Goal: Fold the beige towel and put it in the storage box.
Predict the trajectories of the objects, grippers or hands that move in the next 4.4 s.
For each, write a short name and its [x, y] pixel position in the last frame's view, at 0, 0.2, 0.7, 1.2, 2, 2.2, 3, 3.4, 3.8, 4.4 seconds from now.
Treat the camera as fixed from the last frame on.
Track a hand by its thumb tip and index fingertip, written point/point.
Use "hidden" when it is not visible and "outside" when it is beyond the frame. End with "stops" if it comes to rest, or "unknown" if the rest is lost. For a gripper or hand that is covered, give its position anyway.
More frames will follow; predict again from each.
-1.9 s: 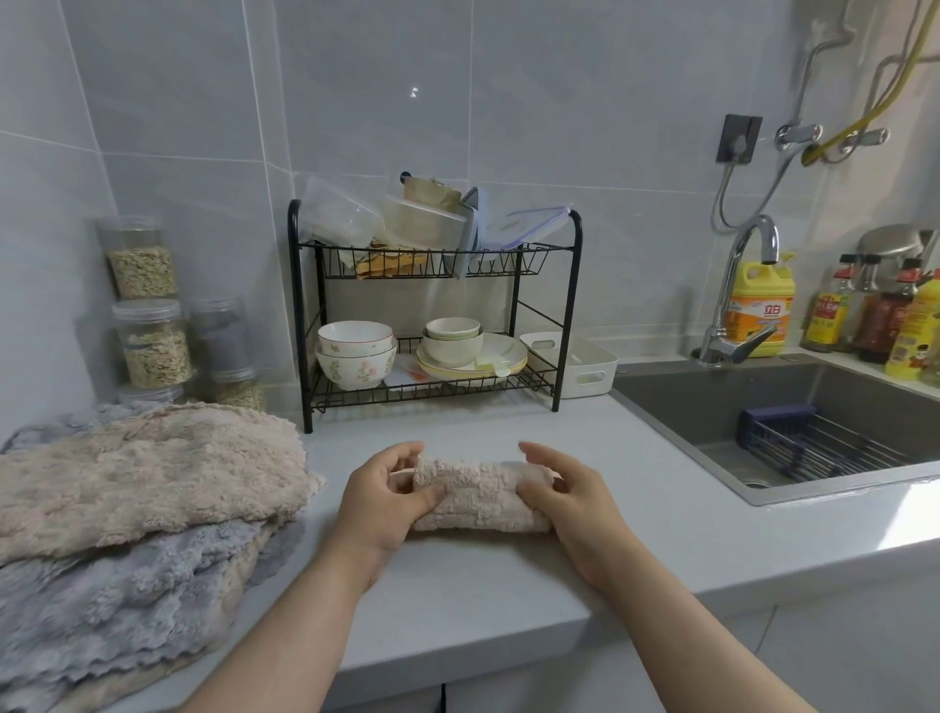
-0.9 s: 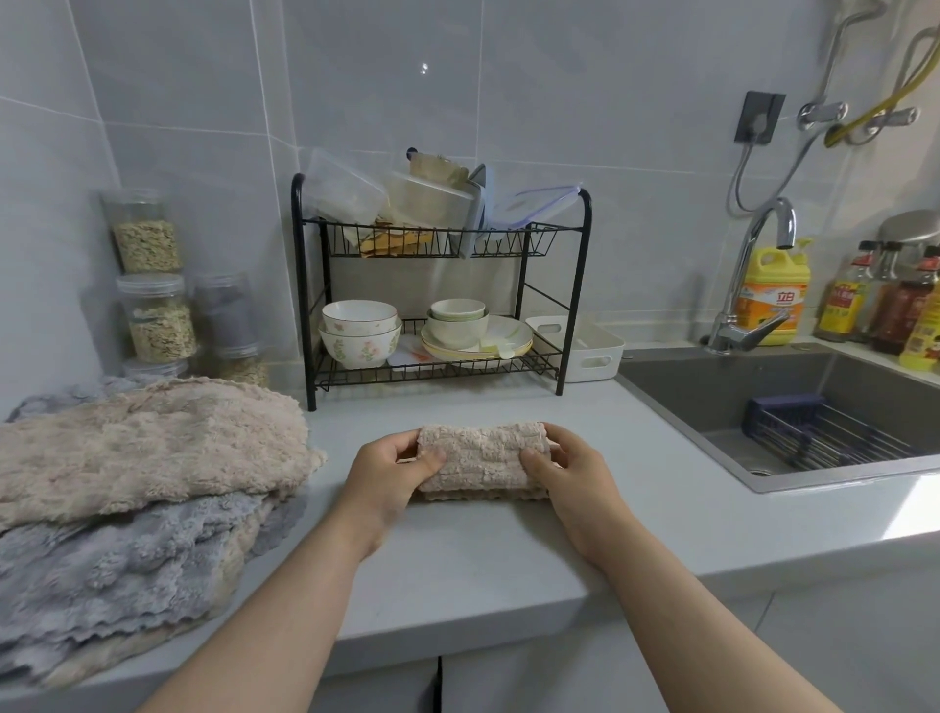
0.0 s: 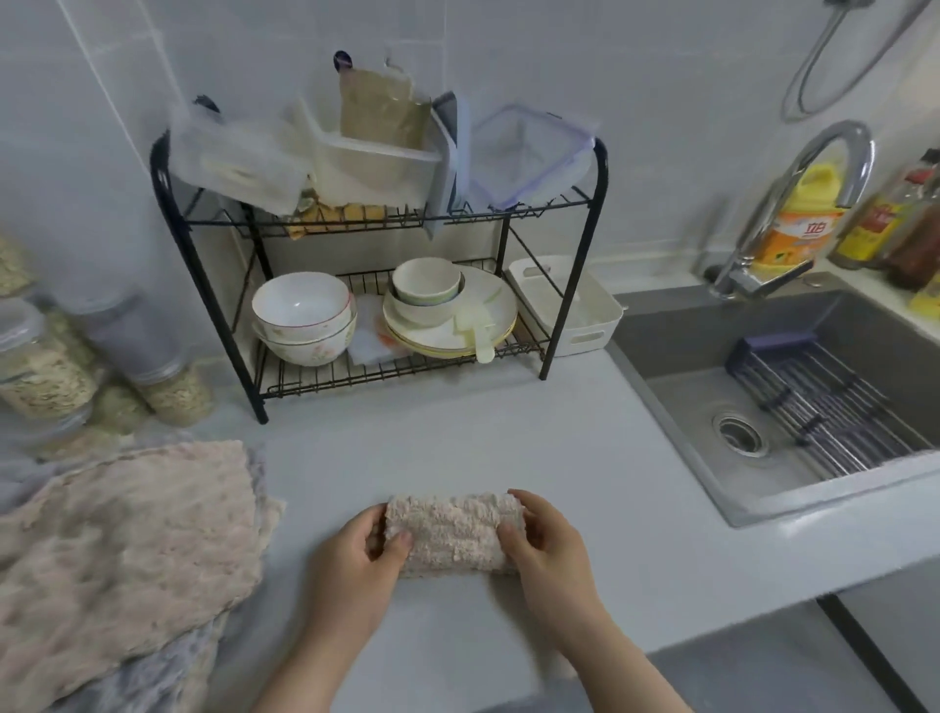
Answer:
beige towel: [454, 534] [467, 515] outside hidden outside outside outside outside outside outside
left hand: [408, 537]/[413, 524] [417, 520]/[417, 500] [873, 343]/[840, 306] outside outside outside outside outside outside outside
right hand: [502, 530]/[502, 498] [521, 515]/[516, 487] outside unknown

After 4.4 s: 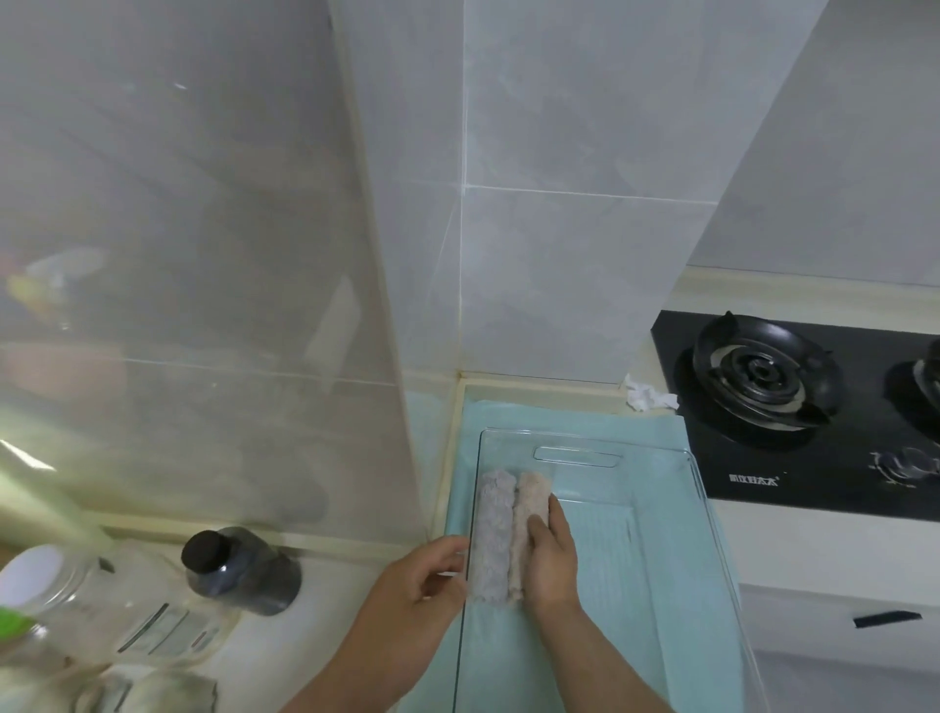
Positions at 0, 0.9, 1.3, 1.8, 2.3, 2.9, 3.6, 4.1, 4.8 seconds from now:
beige towel: [527, 529] [525, 562] [525, 562] hidden hidden hidden hidden hidden hidden
left hand: [468, 574]/[496, 546] [225, 646]/[267, 575] unknown
right hand: [531, 526]/[540, 497] [513, 507]/[504, 491] outside unknown

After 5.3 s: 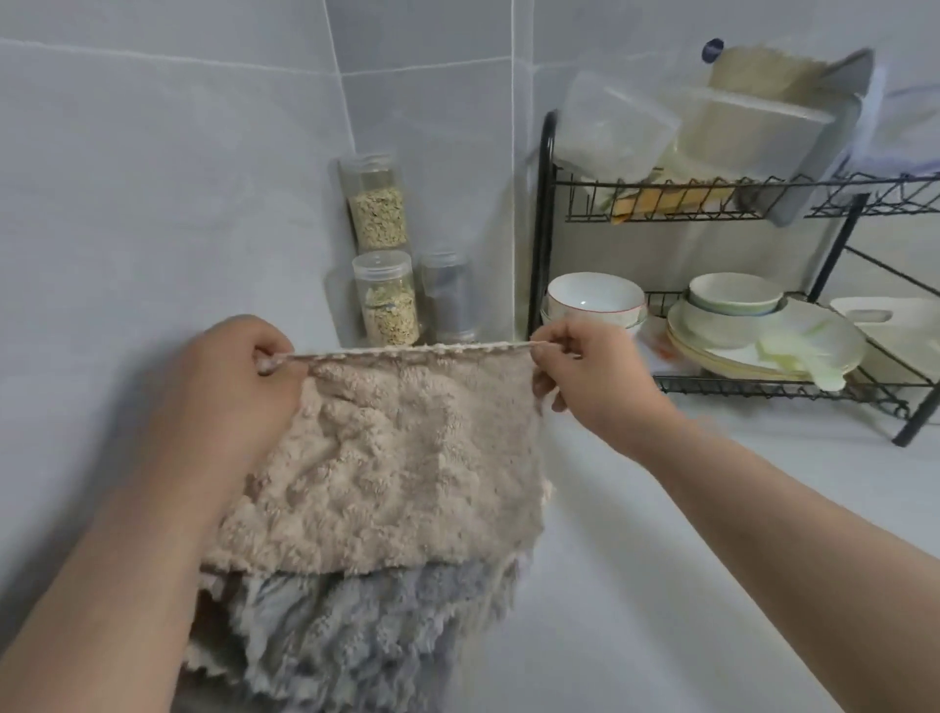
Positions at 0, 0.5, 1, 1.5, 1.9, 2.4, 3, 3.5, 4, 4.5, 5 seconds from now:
beige towel: [397, 459] [515, 507] [902, 474] outside outside [800, 658] [752, 611] [795, 624] outside outside outside
left hand: [298, 359]/[297, 355] [318, 300]/[320, 293] [648, 217]/[673, 212] [662, 529]/[697, 534] [682, 699]/outside [735, 614]/[687, 544] [619, 440]/[615, 449] [610, 444]/[625, 428] [614, 533]/[644, 526] outside outside/[707, 643]
right hand: [543, 349]/[534, 355] [906, 261]/[918, 285] outside outside outside [923, 648]/[899, 603] [871, 472]/[841, 461] outside outside outside outside

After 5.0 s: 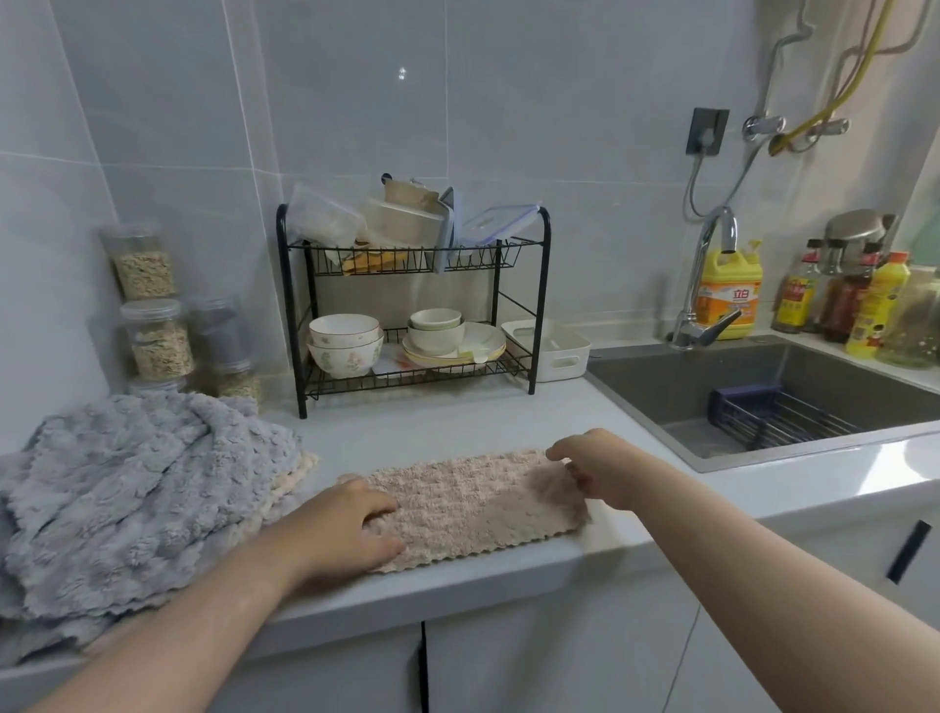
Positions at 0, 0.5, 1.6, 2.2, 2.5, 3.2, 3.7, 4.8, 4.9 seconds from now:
beige towel: [470, 507] [477, 496] [446, 496] [455, 492] [442, 482] [423, 470] [421, 466] [422, 471] [425, 462]
left hand: [406, 537]/[406, 499] [467, 519]/[452, 461] [350, 487]/[386, 468] [433, 531]/[430, 459] [434, 471]/[405, 410] [395, 475]/[400, 456] [379, 486]/[387, 447] [387, 481]/[378, 448] [390, 469]/[376, 445]
right hand: [553, 464]/[564, 469] [548, 459]/[535, 450] [403, 478]/[414, 481] [493, 459]/[518, 482] [480, 477]/[464, 455] [453, 467]/[446, 453] [469, 482]/[446, 462] [471, 480]/[467, 438] [470, 469]/[470, 439]

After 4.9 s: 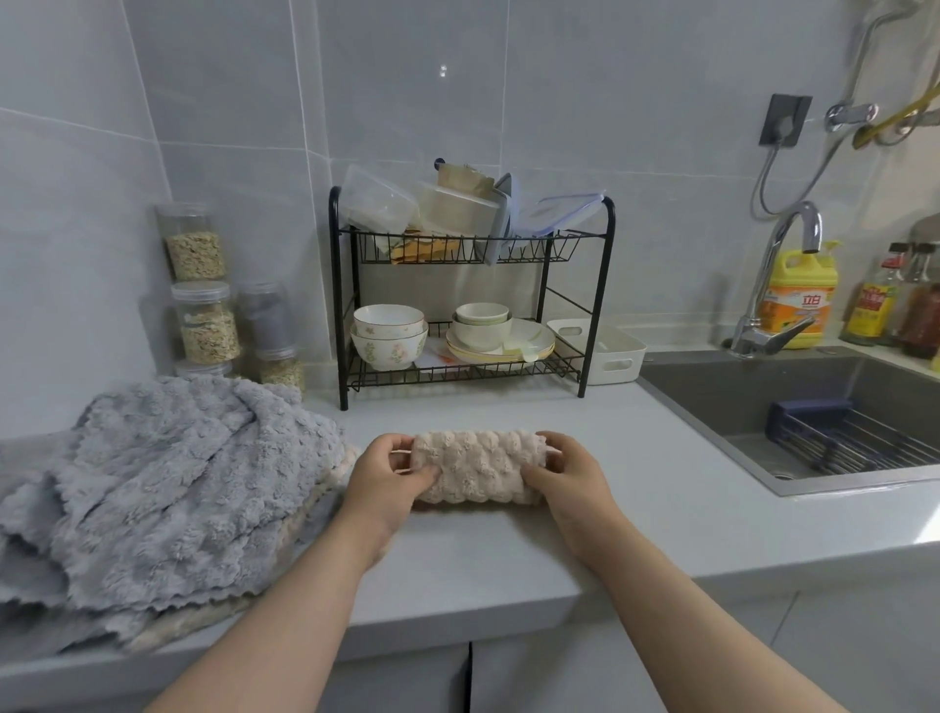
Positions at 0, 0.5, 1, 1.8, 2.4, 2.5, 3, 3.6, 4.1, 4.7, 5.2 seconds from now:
beige towel: [476, 466] [471, 477] [482, 394] outside outside outside outside outside outside outside outside
left hand: [439, 471]/[425, 444] [428, 472]/[423, 445] [430, 360]/[422, 345] outside outside outside outside outside outside outside outside
right hand: [525, 476]/[525, 444] [521, 467]/[523, 437] [538, 367]/[532, 333] outside unknown

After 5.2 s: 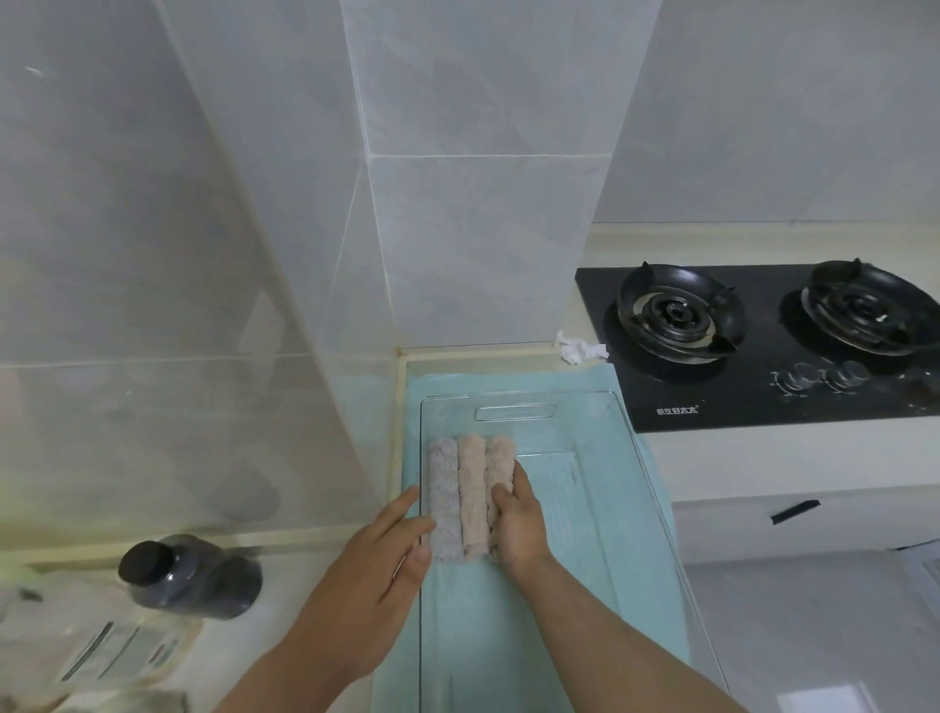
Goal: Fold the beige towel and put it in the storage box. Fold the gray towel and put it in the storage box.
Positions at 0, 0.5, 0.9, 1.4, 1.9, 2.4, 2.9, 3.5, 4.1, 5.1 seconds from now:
beige towel: [499, 485] [518, 491] [534, 505] [534, 505] [534, 505] hidden hidden hidden hidden hidden
left hand: [428, 553]/[444, 516] [413, 529]/[428, 497] [387, 497]/[418, 483] [321, 490]/[366, 459] unknown
right hand: [493, 496]/[488, 460] [504, 463]/[506, 469] [559, 444]/[554, 449] [576, 344]/[536, 366] [611, 635]/[499, 644] unknown

